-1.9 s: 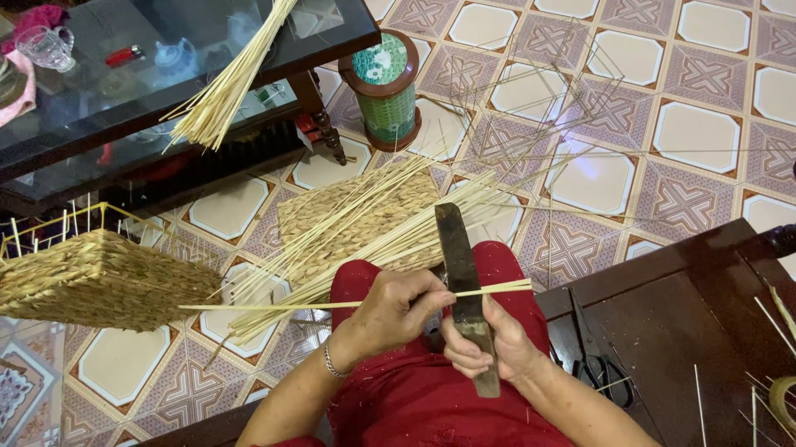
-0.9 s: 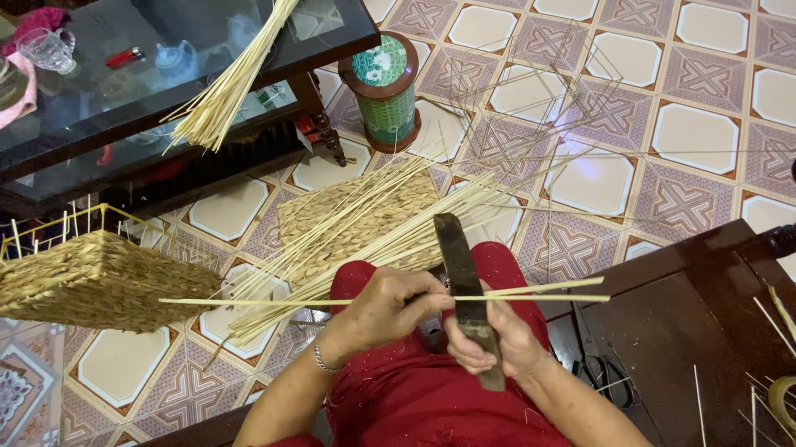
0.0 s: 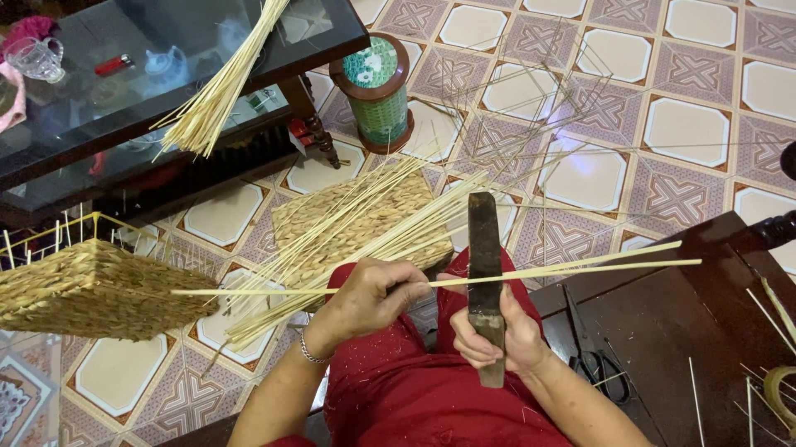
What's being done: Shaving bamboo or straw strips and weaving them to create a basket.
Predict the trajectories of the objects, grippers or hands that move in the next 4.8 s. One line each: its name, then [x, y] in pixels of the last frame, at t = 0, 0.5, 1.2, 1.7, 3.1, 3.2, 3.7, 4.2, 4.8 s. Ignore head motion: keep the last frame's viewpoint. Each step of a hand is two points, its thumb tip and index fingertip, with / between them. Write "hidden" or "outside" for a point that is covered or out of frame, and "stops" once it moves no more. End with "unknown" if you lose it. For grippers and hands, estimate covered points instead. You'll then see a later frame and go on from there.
large dark knife: [486, 286] [552, 222] [494, 181] [578, 105] [698, 100] [716, 98] [609, 165] [581, 201] [520, 228]
thin bamboo strip: [438, 283] [634, 282] [489, 192] [533, 158] [485, 260] [485, 282] [474, 308] [417, 345] [417, 345]
left hand: [429, 291]/[426, 291] [447, 267]/[450, 254] [455, 256]/[460, 254] [409, 334]/[416, 334] [395, 343]/[398, 331] [399, 353]/[403, 339] [404, 346]/[405, 345] [306, 236]/[307, 239] [236, 262]/[229, 263]
right hand: [511, 283]/[440, 276] [569, 251]/[528, 199] [504, 197]/[537, 146] [575, 131]/[609, 87] [693, 123]/[735, 93] [710, 122]/[757, 95] [613, 195]/[637, 155] [601, 219]/[556, 191] [536, 231]/[514, 194]

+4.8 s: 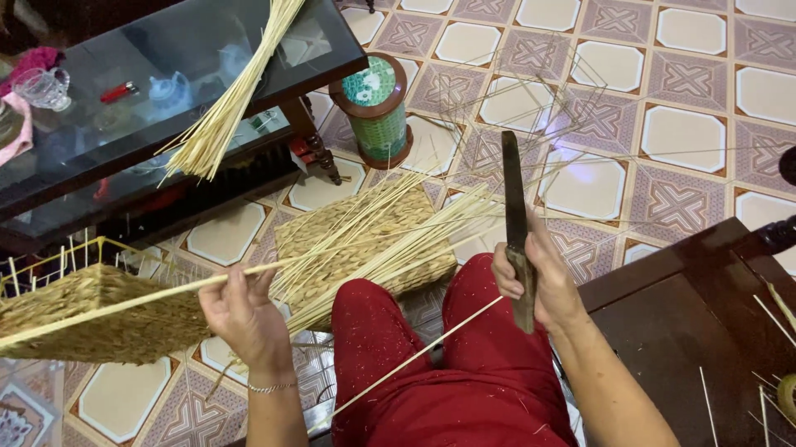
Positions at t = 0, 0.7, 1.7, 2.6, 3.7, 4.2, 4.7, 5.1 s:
large dark knife: [516, 230] [483, 261] [467, 304] [463, 320] [471, 310] [507, 301] [458, 306] [501, 291]
thin bamboo strip: [243, 272] [341, 273] [352, 284] [354, 285] [368, 295] [413, 295] [433, 304] [460, 288]
left hand: [236, 269]/[229, 270] [343, 284]/[347, 290] [434, 299]/[434, 288] [437, 316]/[439, 304] [431, 313]/[433, 308] [413, 303]/[417, 295] [441, 309]/[439, 304] [410, 292]/[414, 287]
right hand: [531, 232]/[509, 197] [497, 254]/[452, 249] [496, 310]/[445, 299] [499, 328]/[455, 318] [500, 321]/[451, 305] [531, 320]/[477, 299] [483, 317]/[439, 305] [522, 304]/[464, 271]

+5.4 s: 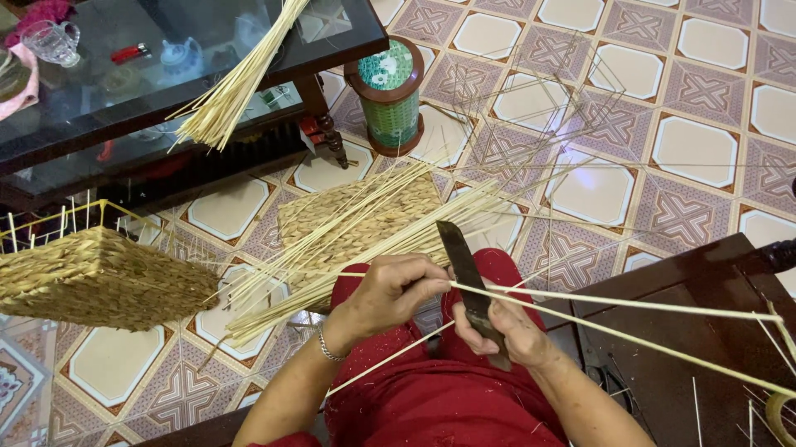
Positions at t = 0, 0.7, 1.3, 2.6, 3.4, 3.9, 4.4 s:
large dark knife: [471, 292] [454, 245] [526, 161] [603, 129] [577, 194] [535, 213] [507, 211]
thin bamboo strip: [498, 293] [456, 263] [460, 257] [462, 251] [347, 221] hidden hidden
left hand: [446, 287]/[446, 283] [452, 264]/[461, 274] [419, 309]/[418, 315] [380, 336]/[382, 342] [329, 236]/[330, 232] [331, 239]/[333, 234] [336, 248]/[339, 244]
right hand: [495, 303]/[447, 271] [477, 264]/[468, 231] [536, 186]/[554, 146] [607, 152]/[643, 115] [578, 209]/[598, 185] [536, 225]/[550, 203] [514, 207]/[494, 198]

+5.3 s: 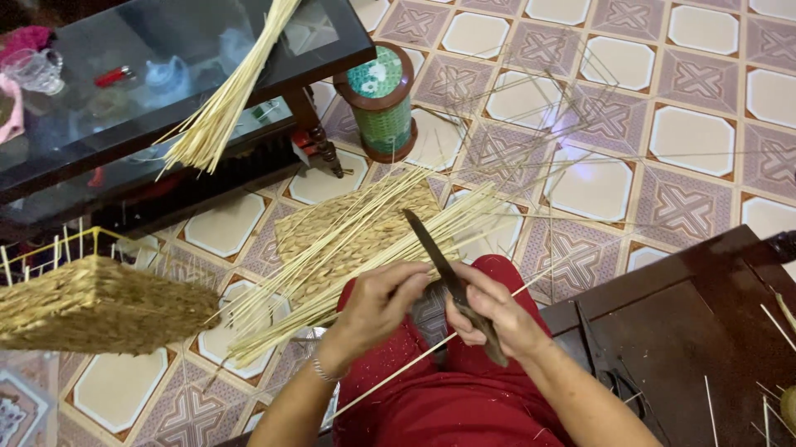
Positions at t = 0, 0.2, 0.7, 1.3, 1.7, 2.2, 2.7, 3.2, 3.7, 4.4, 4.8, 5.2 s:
large dark knife: [453, 283] [502, 266] [480, 303] [478, 322] [484, 329] [485, 335] [481, 333] [477, 327] [489, 325] [489, 323] [480, 327] [499, 319]
thin bamboo strip: [336, 313] [325, 318] [312, 322] [335, 322] [330, 315] [325, 315] [318, 320] [312, 323] [306, 331] [321, 333] [326, 337] [327, 328]
left hand: [425, 280]/[433, 271] [426, 288]/[431, 282] [435, 301]/[437, 289] [448, 321]/[445, 315] [449, 328]/[445, 322] [453, 334]/[445, 330] [455, 336]/[447, 332] [457, 333]/[447, 329] [452, 334]/[442, 330] [445, 328]/[431, 324] [457, 334]/[443, 332] [443, 332]/[437, 328]
right hand: [472, 289]/[439, 263] [517, 266]/[478, 235] [507, 311]/[459, 289] [512, 325]/[452, 307] [517, 329]/[456, 316] [516, 337]/[455, 322] [512, 339]/[455, 327] [508, 337]/[461, 322] [520, 331]/[449, 320] [517, 328]/[447, 312] [511, 333]/[452, 331] [525, 330]/[457, 317]

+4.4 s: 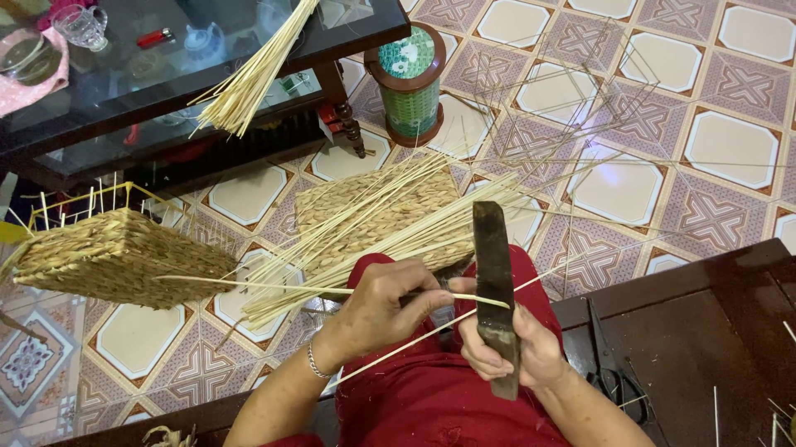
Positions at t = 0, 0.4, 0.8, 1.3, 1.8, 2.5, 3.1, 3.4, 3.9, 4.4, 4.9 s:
large dark knife: [495, 298] [486, 302] [505, 296] [487, 301] [489, 280] [462, 264] [520, 198] [531, 173] [501, 190] [475, 210] [630, 142]
thin bamboo strip: [330, 291] [334, 296] [335, 288] [366, 283] [518, 229] [499, 189] [510, 203] [517, 194] [499, 188] [468, 210] [480, 241]
left hand: [450, 299]/[437, 294] [462, 306]/[448, 303] [448, 302]/[442, 298] [465, 306]/[455, 303] [472, 314]/[472, 304] [464, 288]/[465, 291] [433, 326]/[432, 329] [407, 350]/[408, 355] [416, 321]/[419, 284] [443, 246]/[445, 241] [362, 325]/[366, 314]
right hand: [523, 304]/[454, 285] [516, 310]/[457, 303] [530, 309]/[464, 292] [518, 317]/[468, 299] [509, 301]/[512, 270] [474, 280]/[496, 232] [528, 219]/[556, 178] [544, 197]/[560, 163] [510, 210]/[538, 179] [489, 227]/[506, 195] [630, 166]/[673, 131]

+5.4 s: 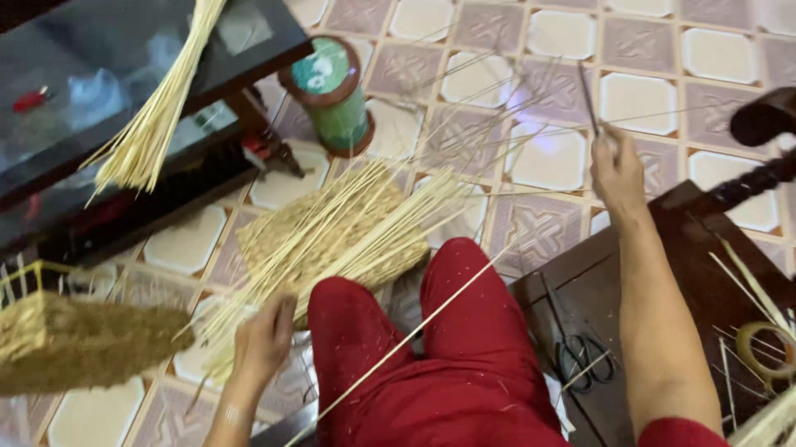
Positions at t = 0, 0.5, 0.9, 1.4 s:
large dark knife: [593, 122] [533, 226] [537, 239] [532, 211]
thin bamboo strip: [404, 341] [404, 341] [404, 341] [416, 303]
thin bamboo strip: [354, 236] [312, 227] hidden hidden
left hand: [293, 304]/[292, 296] [299, 237]/[298, 236] [300, 251]/[297, 242] [444, 297]/[444, 286]
right hand: [598, 141]/[603, 129] [522, 239]/[550, 219] [519, 247]/[544, 227] [503, 226]/[537, 200]

